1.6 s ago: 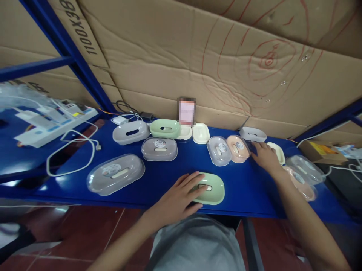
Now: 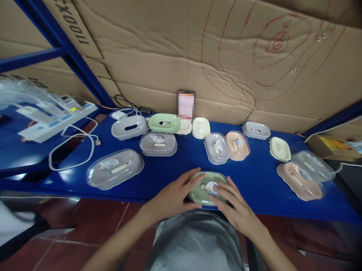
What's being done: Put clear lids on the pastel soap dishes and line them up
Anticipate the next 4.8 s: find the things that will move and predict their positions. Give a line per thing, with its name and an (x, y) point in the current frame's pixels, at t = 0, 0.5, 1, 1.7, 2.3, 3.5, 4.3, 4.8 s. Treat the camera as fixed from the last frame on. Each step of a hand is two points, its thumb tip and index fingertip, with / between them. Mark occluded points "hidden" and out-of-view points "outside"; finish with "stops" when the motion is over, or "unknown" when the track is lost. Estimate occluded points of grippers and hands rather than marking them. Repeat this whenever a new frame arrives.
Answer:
green soap dish: (208, 189) (206, 187) (206, 187) (205, 171) (228, 156) (241, 159) stops
clear lid with sticker: (210, 187) (207, 185) (206, 185) (206, 169) (229, 155) (241, 157) stops
green soap dish: (165, 123) (165, 123) (165, 123) (165, 123) (165, 123) (209, 160) (222, 167) (206, 175)
cream soap dish insert: (185, 126) (185, 126) (185, 126) (185, 126) (185, 126) (185, 126) (207, 175) (206, 176)
left hand: (199, 206)/(205, 174) (199, 204)/(202, 171) (199, 204)/(203, 172) (198, 197)/(205, 172) (198, 190)/(204, 171) (218, 181)/(221, 175) (200, 181)/(206, 178) (197, 191)/(202, 181)
right hand: (220, 204)/(209, 198) (215, 201)/(203, 195) (215, 201)/(203, 195) (203, 185)/(201, 171) (234, 168)/(234, 155) (218, 184)/(219, 168) (231, 183)/(230, 177) (214, 195)/(210, 187)

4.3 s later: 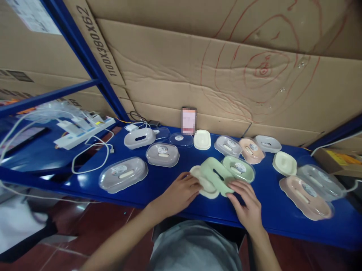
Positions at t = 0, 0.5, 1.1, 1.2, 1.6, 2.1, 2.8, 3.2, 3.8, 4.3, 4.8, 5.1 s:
green soap dish: (218, 176) (203, 184) (205, 182) (205, 182) (206, 180) (211, 179) (210, 176) (210, 177) (211, 179) (208, 177) (210, 179) (216, 180)
clear lid with sticker: (180, 139) (180, 139) (187, 141) (188, 144) (190, 144) (210, 176) (210, 174) (210, 175) (211, 176) (208, 174) (210, 177) (216, 177)
cream soap dish insert: (203, 139) (203, 139) (203, 139) (203, 139) (203, 139) (203, 139) (203, 139) (203, 139) (203, 139) (203, 139) (205, 141) (201, 152)
left hand: (198, 190)/(204, 187) (195, 200)/(200, 190) (183, 151)/(189, 138) (183, 153)/(190, 139) (188, 153)/(193, 140) (210, 190)/(213, 172) (205, 188)/(214, 173) (205, 188)/(213, 173) (205, 189)/(212, 174) (204, 191)/(204, 162) (202, 152)/(209, 148) (197, 163)/(202, 162)
right hand: (228, 193)/(227, 187) (212, 205)/(207, 196) (214, 200)/(210, 193) (214, 200)/(209, 192) (215, 198)/(214, 181) (217, 194)/(217, 176) (219, 192)/(217, 176) (218, 192)/(216, 176) (219, 193)/(217, 176) (219, 191)/(217, 176) (216, 195)/(218, 183) (215, 197)/(222, 188)

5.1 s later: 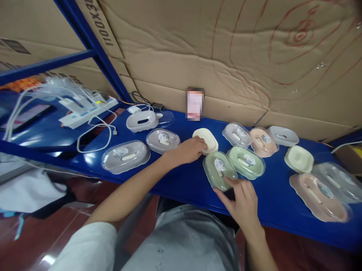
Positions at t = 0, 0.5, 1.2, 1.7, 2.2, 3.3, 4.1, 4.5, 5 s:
green soap dish: (220, 171) (222, 163) (222, 142) stops
clear lid with sticker: (220, 168) (222, 160) (222, 139) stops
cream soap dish insert: (206, 140) (191, 147) (202, 160) (202, 160) (215, 175) (213, 167) hidden hidden hidden
lavender soap dish: (142, 121) (142, 121) (145, 119) (147, 116) (207, 154) (214, 167) (218, 171) stops
clear lid with sticker: (165, 117) (165, 117) (165, 117) (165, 117) (165, 117) (162, 119) (219, 168) (219, 165) (217, 166)
left hand: (200, 152)/(206, 151) (195, 166)/(198, 160) (149, 121)/(149, 116) (150, 119)/(146, 120) (198, 164)/(207, 164) (177, 126)/(178, 120) (212, 184)/(223, 161) (218, 183)/(225, 159) (214, 182)/(224, 162)
right hand: (217, 188)/(225, 180) (224, 181)/(230, 168) (216, 186)/(213, 170) (216, 186)/(214, 171) (220, 185)/(226, 170) (218, 186)/(214, 174) (223, 184)/(227, 166) (221, 183)/(227, 163) (222, 183)/(225, 163)

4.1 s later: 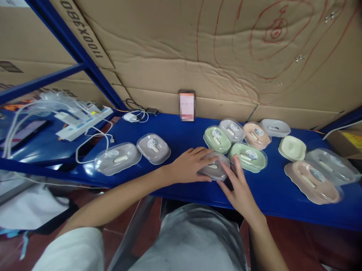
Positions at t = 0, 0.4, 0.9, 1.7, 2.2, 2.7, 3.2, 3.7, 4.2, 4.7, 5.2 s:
lavender soap dish: (215, 167) (215, 164) (213, 165) (210, 164) (192, 153) (191, 144) (188, 141) (187, 138) stops
clear lid with sticker: (215, 164) (214, 161) (212, 162) (209, 161) (191, 150) (191, 142) (188, 139) (187, 135) stops
cream soap dish insert: (292, 148) (292, 148) (292, 148) (292, 148) (292, 148) (292, 148) (290, 141) (212, 169) (206, 165) stops
lavender soap dish: (275, 127) (275, 127) (275, 127) (275, 127) (275, 127) (275, 127) (275, 127) (275, 127) (273, 128) (238, 153) (207, 164)
large grey lidded soap dish: (118, 158) (118, 158) (118, 158) (118, 158) (134, 136) (142, 130) stops
grey lidded soap dish: (153, 148) (153, 148) (153, 148) (153, 148) (167, 133) (168, 124) stops
left hand: (211, 180)/(219, 157) (215, 178)/(220, 155) (212, 179)/(220, 158) (174, 164)/(173, 143) (164, 143)/(161, 129) (185, 153)/(196, 147) (184, 146)/(192, 141) (206, 182)/(216, 174) (203, 178)/(210, 167) (202, 179)/(213, 155) (202, 181)/(211, 160)
right hand: (221, 180)/(223, 161) (219, 178)/(223, 158) (220, 178)/(221, 159) (219, 179)/(218, 162) (204, 164)/(196, 149) (265, 154)/(269, 143) (286, 143)/(288, 142) (226, 189)/(214, 186) (273, 130)/(269, 130) (242, 167)/(240, 153) (205, 178)/(197, 171)

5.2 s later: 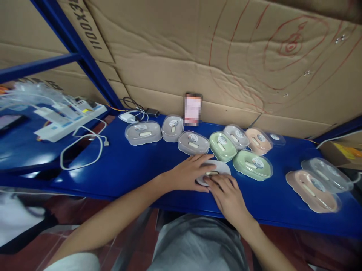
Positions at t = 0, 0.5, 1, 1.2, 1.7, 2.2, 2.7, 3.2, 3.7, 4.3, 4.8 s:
lavender soap dish: (214, 172) (214, 175) (214, 178) (216, 175) (213, 173) (209, 176) (207, 174) (207, 175) (209, 176) (210, 176) (212, 174)
clear lid with sticker: (276, 139) (276, 139) (277, 146) (284, 138) (214, 170) (209, 173) (207, 172) (207, 173) (209, 174) (211, 173) (232, 190)
left hand: (208, 191)/(217, 168) (202, 194)/(214, 165) (203, 192)/(214, 160) (204, 189)/(214, 159) (202, 187)/(211, 152) (198, 191)/(211, 157) (198, 191)/(211, 156) (199, 190)/(212, 157) (200, 191)/(213, 157) (201, 192)/(213, 157) (210, 195)/(220, 172)
right hand: (213, 188)/(204, 179) (279, 147)/(275, 137) (271, 144)/(277, 139) (275, 140)/(282, 129) (217, 184)/(210, 168) (210, 188)/(200, 176) (208, 190)/(198, 177) (208, 189)/(200, 173) (209, 190)/(204, 171) (215, 186)/(207, 165) (243, 140)/(238, 133)

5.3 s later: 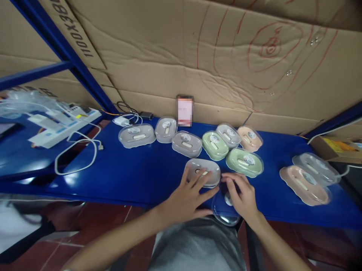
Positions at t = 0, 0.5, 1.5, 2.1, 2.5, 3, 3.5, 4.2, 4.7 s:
green soap dish: (215, 145) (215, 145) (215, 145) (215, 145) (215, 145) (215, 145) (215, 145) (209, 138) (218, 130)
clear lid with sticker: (215, 142) (215, 142) (215, 142) (215, 142) (215, 142) (215, 141) (203, 132) (198, 122) (198, 122)
clear lid with sticker: (187, 141) (187, 141) (187, 141) (187, 141) (189, 142) (189, 141) (186, 140) (182, 132) (182, 132)
clear lid with sticker: (226, 204) (229, 207) (199, 171) stops
lavender lidded soap dish: (228, 135) (228, 135) (228, 135) (226, 133) (228, 136) (224, 129) (224, 129) (224, 129) (233, 137)
left hand: (214, 220)/(221, 192) (222, 228)/(227, 223) (195, 187)/(197, 172) (191, 169)/(192, 158) (191, 145)/(192, 141) (188, 153)/(193, 143) (189, 146)/(189, 147) (190, 155)/(191, 149) (188, 146)/(191, 143)
right hand: (227, 180)/(220, 175) (234, 230)/(229, 201) (204, 187)/(199, 168) (228, 144)/(228, 129) (236, 127)/(232, 122) (214, 148)/(212, 135) (220, 141)/(211, 141) (213, 145)/(210, 140) (236, 129)/(231, 127)

